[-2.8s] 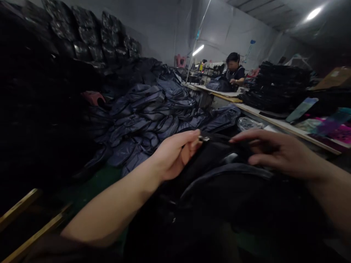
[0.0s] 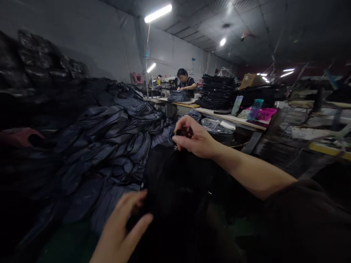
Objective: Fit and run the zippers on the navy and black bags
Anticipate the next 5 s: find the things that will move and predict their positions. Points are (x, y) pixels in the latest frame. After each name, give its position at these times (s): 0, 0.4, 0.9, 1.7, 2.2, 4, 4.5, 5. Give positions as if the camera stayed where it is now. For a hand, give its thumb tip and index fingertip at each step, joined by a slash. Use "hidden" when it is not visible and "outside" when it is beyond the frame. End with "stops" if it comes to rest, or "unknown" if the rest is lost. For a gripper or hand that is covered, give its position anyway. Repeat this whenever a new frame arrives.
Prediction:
black backpack: (178, 203) (172, 205) (189, 196) (155, 227) (158, 230) hidden hidden (159, 237)
small thread snips: (186, 132) (180, 129) (220, 99) (204, 198) (222, 203) hidden hidden (224, 216)
left hand: (148, 220)/(148, 199) (149, 162)/(148, 158) (114, 187)/(114, 186) (103, 235)/(101, 235) outside (67, 223)/(77, 218) (108, 216)/(116, 208) (61, 194)/(44, 198)
right hand: (175, 141)/(178, 134) (176, 138)/(177, 132) (201, 108)/(206, 105) (193, 199)/(196, 200) (209, 206)/(204, 208) unknown

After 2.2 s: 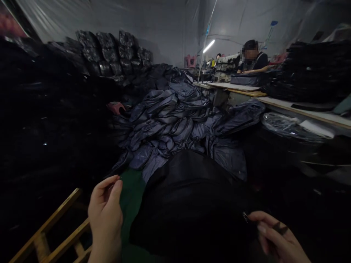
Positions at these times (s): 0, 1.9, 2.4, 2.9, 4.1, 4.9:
black backpack: (192, 208) hidden hidden (192, 215) (184, 199) (195, 196)
small thread snips: (280, 229) hidden hidden (280, 244) (283, 206) (251, 226)
left hand: (119, 185)/(114, 178) (139, 170)/(144, 170) (162, 179)/(168, 176) (135, 149)/(127, 148) (169, 191)/(169, 187) unknown

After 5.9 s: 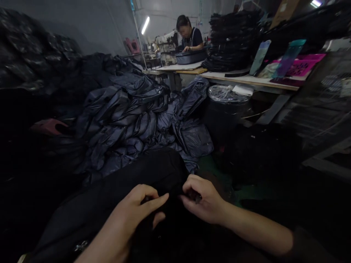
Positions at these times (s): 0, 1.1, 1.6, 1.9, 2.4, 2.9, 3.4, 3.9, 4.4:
black backpack: (123, 212) (145, 222) (139, 195) (154, 191) (161, 196) (156, 192) (151, 194) stops
small thread snips: (193, 195) (210, 193) (208, 134) (211, 105) (194, 115) (190, 151) (189, 151) (186, 148) (182, 150)
right hand: (183, 199)/(186, 198) (203, 194)/(200, 195) (194, 133)/(192, 130) (189, 107)/(196, 108) (180, 117)/(184, 114) (176, 155)/(183, 156) (174, 149)/(193, 158) (174, 149)/(189, 156) (169, 150)/(185, 158)

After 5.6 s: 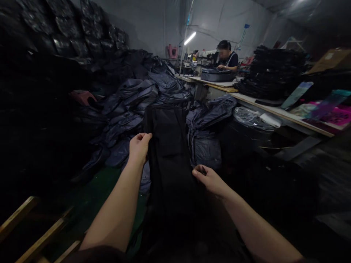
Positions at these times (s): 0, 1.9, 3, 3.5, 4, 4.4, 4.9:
black backpack: (171, 179) (190, 187) (187, 186) (186, 188) (184, 179) (189, 186) (190, 189)
small thread snips: (202, 171) (219, 165) (222, 170) (218, 164) (222, 190) (223, 185) (227, 194)
left hand: (152, 134)/(150, 137) (171, 175)/(170, 169) (166, 163)/(166, 160) (167, 158)/(167, 156) (161, 152)/(159, 152) (180, 184)/(173, 168) (172, 165)/(170, 164)
right hand: (192, 174)/(195, 177) (212, 163)/(207, 164) (212, 168)/(209, 165) (210, 162)/(212, 165) (213, 190)/(207, 184) (213, 185)/(209, 179) (217, 198)/(210, 189)

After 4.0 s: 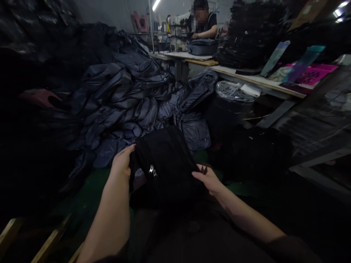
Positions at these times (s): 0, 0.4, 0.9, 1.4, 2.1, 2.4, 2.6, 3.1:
black backpack: (166, 168) (170, 174) (171, 177) (180, 172) (178, 165) (177, 167) (175, 157) (171, 157)
small thread snips: (203, 170) (204, 165) (208, 173) (212, 169) (211, 154) (210, 153) (210, 162) hidden
left hand: (136, 146)/(135, 145) (161, 174)/(153, 159) (148, 158)/(148, 156) (147, 148)/(143, 146) (154, 158)/(155, 155) (155, 154)/(155, 151) (152, 134)/(152, 129) (175, 181)/(181, 177)
right hand: (194, 173)/(189, 167) (194, 168)/(191, 162) (198, 180)/(192, 172) (203, 171)/(199, 166) (199, 154)/(200, 151) (199, 154)/(200, 151) (198, 159)/(200, 150) (206, 204)/(202, 205)

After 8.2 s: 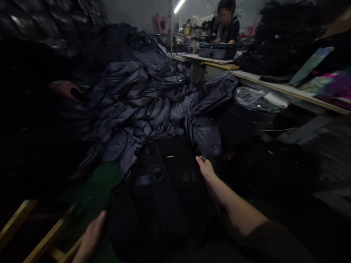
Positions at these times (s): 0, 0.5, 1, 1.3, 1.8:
black backpack: (162, 194) (160, 201) (161, 202) (154, 210) (161, 204)
small thread snips: (203, 159) (202, 160) (198, 161) (172, 188) (188, 182)
right hand: (196, 157)/(195, 161) (195, 159)/(194, 162) (192, 160)/(194, 160) (162, 196)/(165, 176) (183, 183)/(183, 174)

